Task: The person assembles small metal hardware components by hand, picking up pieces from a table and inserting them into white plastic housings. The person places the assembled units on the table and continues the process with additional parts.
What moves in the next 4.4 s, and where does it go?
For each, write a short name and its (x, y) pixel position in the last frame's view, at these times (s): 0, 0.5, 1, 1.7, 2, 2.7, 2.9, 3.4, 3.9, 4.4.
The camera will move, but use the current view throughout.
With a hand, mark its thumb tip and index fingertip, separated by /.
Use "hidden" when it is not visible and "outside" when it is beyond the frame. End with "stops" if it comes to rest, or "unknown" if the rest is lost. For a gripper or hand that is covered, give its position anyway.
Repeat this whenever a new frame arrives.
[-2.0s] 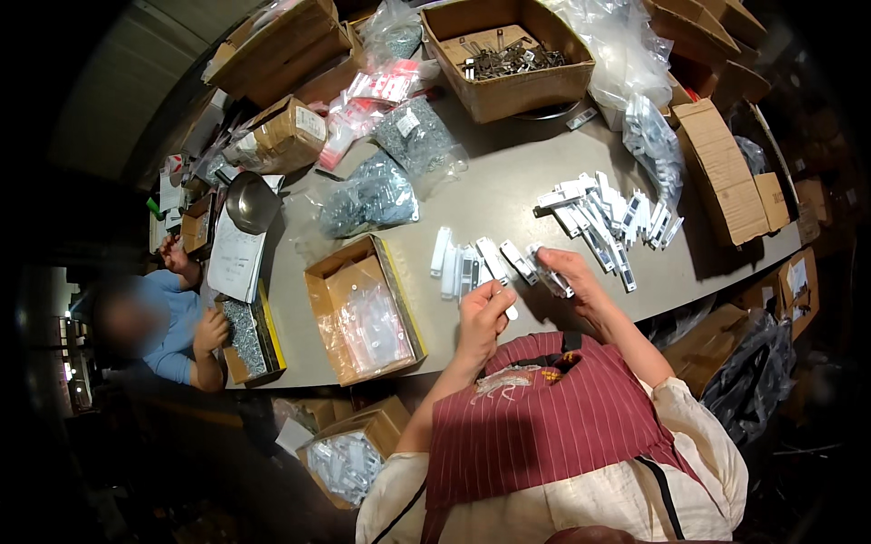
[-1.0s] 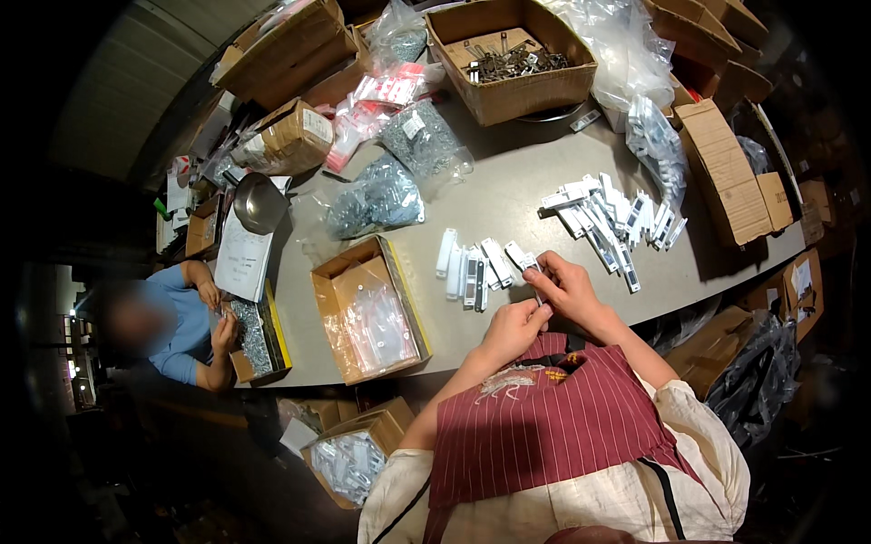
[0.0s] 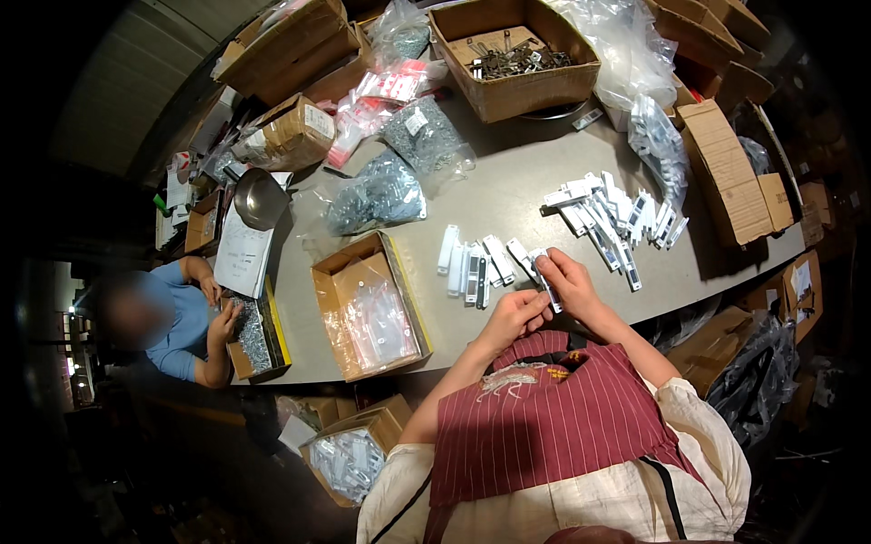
bunch of small metal plates: hidden hidden (503, 284) (514, 303) (518, 312) hidden hidden hidden (447, 329) (456, 394)
left hand: (543, 294)/(546, 315) (535, 288)/(534, 305) (526, 277)/(517, 284) (530, 286)/(528, 303) (524, 297)/(529, 312) (522, 278)/(530, 300) (517, 276)/(527, 299) (516, 272)/(524, 300) (443, 306)/(450, 309) (454, 371)/(462, 372)
right hand: (542, 260)/(539, 272) (538, 263)/(537, 271) (546, 257)/(534, 274) (536, 272)/(535, 279) (543, 267)/(530, 285) (539, 266)/(528, 274) (535, 269)/(524, 271) (539, 255)/(526, 267) (573, 255)/(577, 229) (490, 351)/(486, 340)

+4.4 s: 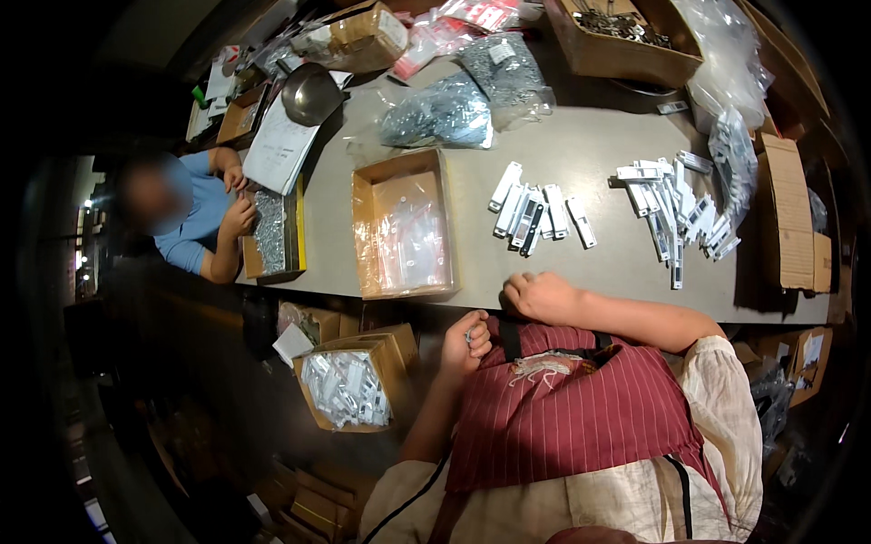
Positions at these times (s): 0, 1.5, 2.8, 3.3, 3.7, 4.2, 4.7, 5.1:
white plastic housing: (581, 222) (581, 222) (576, 236) (579, 231) (631, 157) stops
pair of white plastic housings: (557, 211) (557, 211) (557, 211) (557, 211) (557, 211) (574, 236) stops
left hand: (475, 313)/(483, 316) (335, 123)/(349, 132) (552, 238)/(533, 244) (546, 231)/(553, 251) (517, 232)/(524, 238) (541, 233)/(545, 240) (538, 221)/(542, 236) (560, 228)/(550, 247)
right hand: (518, 303)/(517, 290) (594, 213)/(603, 198) (566, 235)/(558, 242) (585, 217)/(571, 233) (574, 209)/(589, 197) (589, 238)/(565, 238) (581, 227)/(564, 251) (582, 219)/(569, 248)

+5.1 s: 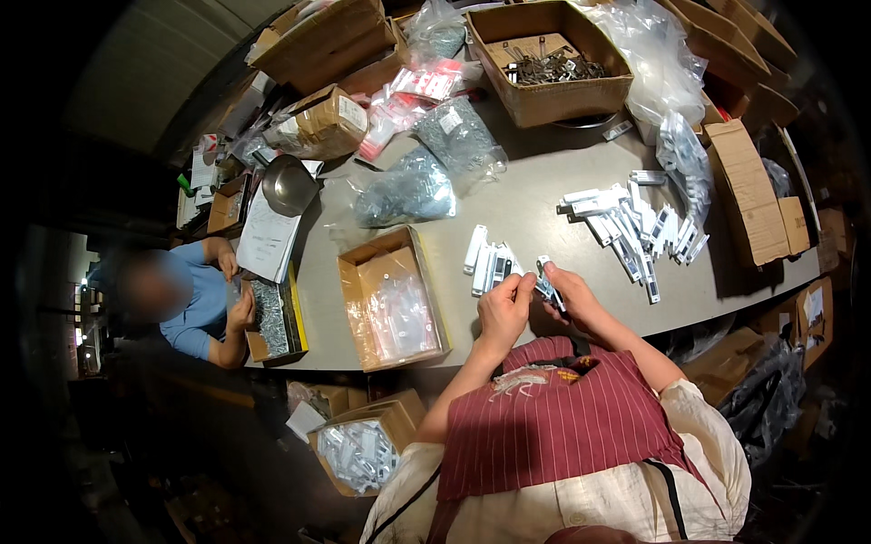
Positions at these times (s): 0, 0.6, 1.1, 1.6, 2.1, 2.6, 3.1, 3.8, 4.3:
pair of white plastic housings: (548, 286) (550, 278) (548, 293) (562, 276) (554, 275) (563, 269) (574, 268) (580, 269) (559, 274)
bunch of small metal plates: hidden (518, 301) (514, 302) (509, 302) (521, 299) (533, 296) (306, 214) hidden hidden
left hand: (530, 277)/(525, 297) (518, 272)/(531, 277) (541, 286)/(530, 297) (512, 280)/(520, 286) (552, 285)/(554, 309) (532, 293)/(530, 305) (309, 216)/(311, 226) (316, 195)/(320, 190) (562, 310)/(544, 293)
right hand: (549, 265)/(543, 294) (558, 254)/(534, 261) (544, 277)/(537, 298) (566, 249)/(542, 263) (562, 251)/(542, 257) (562, 253)/(550, 255) (575, 250)/(562, 252) (594, 248)/(570, 247) (563, 255)/(546, 260)

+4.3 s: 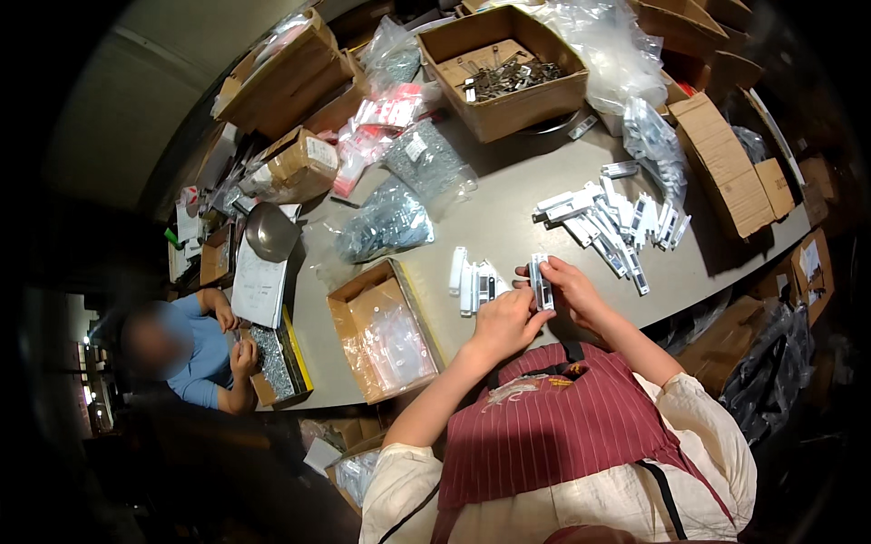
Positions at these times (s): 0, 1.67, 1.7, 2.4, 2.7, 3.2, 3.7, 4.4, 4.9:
white plastic housing: hidden (491, 293) (492, 293) (523, 293) (535, 298) (527, 307) (526, 280) (545, 243) (545, 243)
white plastic housing: hidden hidden hidden (496, 282) (496, 282) (496, 282) (496, 282) (497, 278) (533, 307)
bunch of small metal plates: hidden hidden hidden (524, 309) (519, 317) (518, 313) (517, 323) (499, 334) (500, 329)
left hand: (550, 316)/(530, 303) (487, 333)/(492, 327) (485, 333)/(489, 328) (532, 303)/(540, 321) (527, 318)/(521, 336) (505, 298)/(522, 322) (520, 310)/(520, 323) (490, 302)/(511, 329) (502, 293)/(514, 302)
right hand: (543, 262)/(528, 269) (493, 290)/(502, 268) (492, 291)/(500, 268) (524, 284)/(519, 276) (531, 299)/(527, 284) (532, 316)/(506, 289) (536, 271)/(527, 264) (509, 292)/(504, 265) (541, 304)/(535, 313)

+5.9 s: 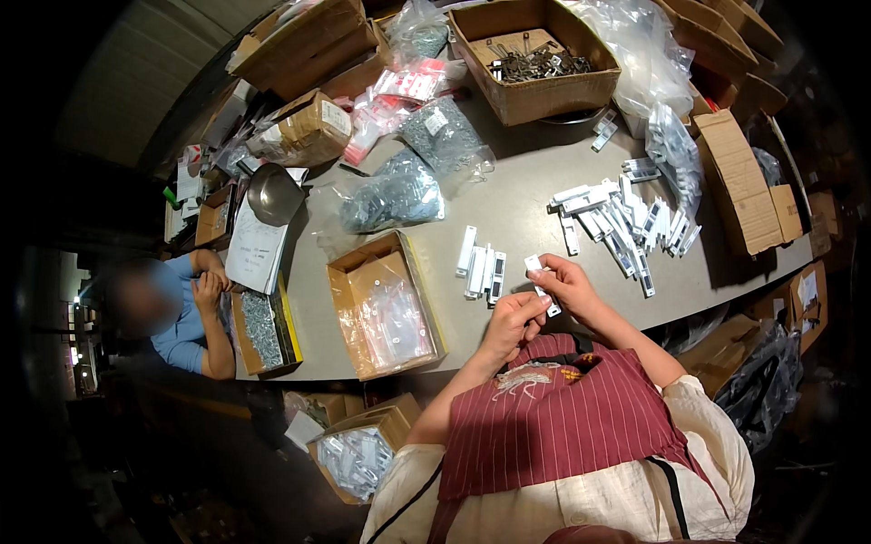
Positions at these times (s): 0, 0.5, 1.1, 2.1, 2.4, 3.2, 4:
white plastic housing: (543, 286) (539, 280) (581, 252) (543, 245) stops
white plastic housing: (497, 277) (497, 277) (497, 277) (519, 292) (534, 302) (550, 268) (571, 218)
bunch of small metal plates: hidden hidden (529, 321) (484, 302) (499, 299) (504, 315) (506, 309)
left hand: (543, 293)/(540, 314) (545, 300)/(545, 321) (536, 338)/(543, 348) (505, 286)/(499, 295) (526, 288)/(514, 308) (502, 284)/(516, 302) (519, 312)/(528, 327)
right hand: (535, 270)/(529, 274) (532, 273)/(536, 264) (575, 232)/(567, 234) (524, 279)/(516, 266) (526, 285)/(517, 292) (549, 245)/(538, 261) (579, 218)/(569, 218)

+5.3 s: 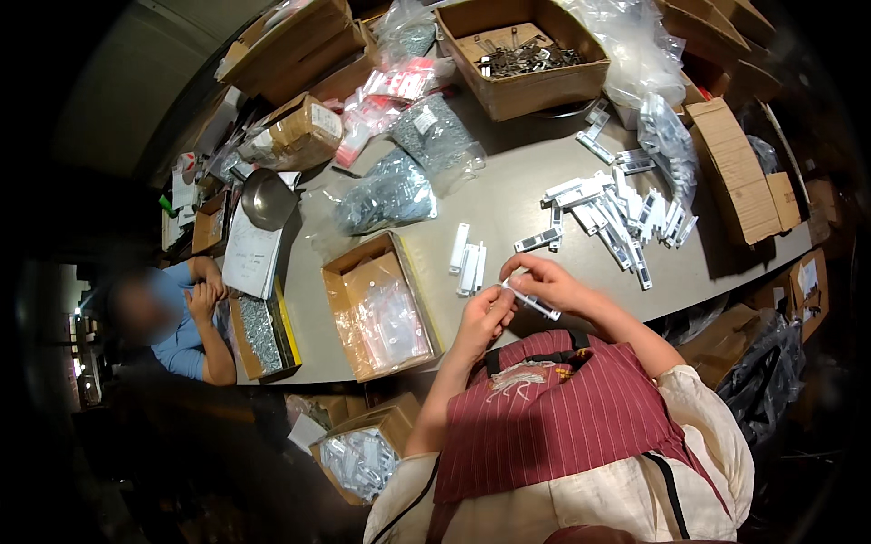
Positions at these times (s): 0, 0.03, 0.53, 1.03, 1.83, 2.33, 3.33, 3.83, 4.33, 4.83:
white plastic housing: (531, 299) (530, 301) (545, 268) (533, 291) (601, 188) hidden hidden hidden hidden hidden
white plastic housing: (479, 267) (479, 267) (479, 267) (479, 267) (479, 267) (496, 270) (521, 288) (517, 284) (516, 299) (531, 271)
white plastic housing: (468, 269) (468, 269) (468, 269) (468, 269) (468, 269) (490, 271) (464, 267) stops
left hand: (505, 290)/(511, 305) (510, 289)/(514, 306) (488, 296)/(504, 308) (533, 294)/(528, 315) (478, 285)/(455, 288) (505, 291)/(485, 297) (492, 275)/(508, 294) (470, 317)/(481, 327) (500, 288)/(505, 306) (483, 294)/(501, 307)
right hand: (512, 279)/(505, 277) (510, 283)/(504, 281) (535, 245)/(523, 244) (521, 270)/(519, 264) (570, 221)/(588, 193) (503, 277)/(505, 248) (511, 276)/(499, 283) (509, 273)/(499, 275) (515, 285)/(506, 297) (527, 251)/(521, 264)

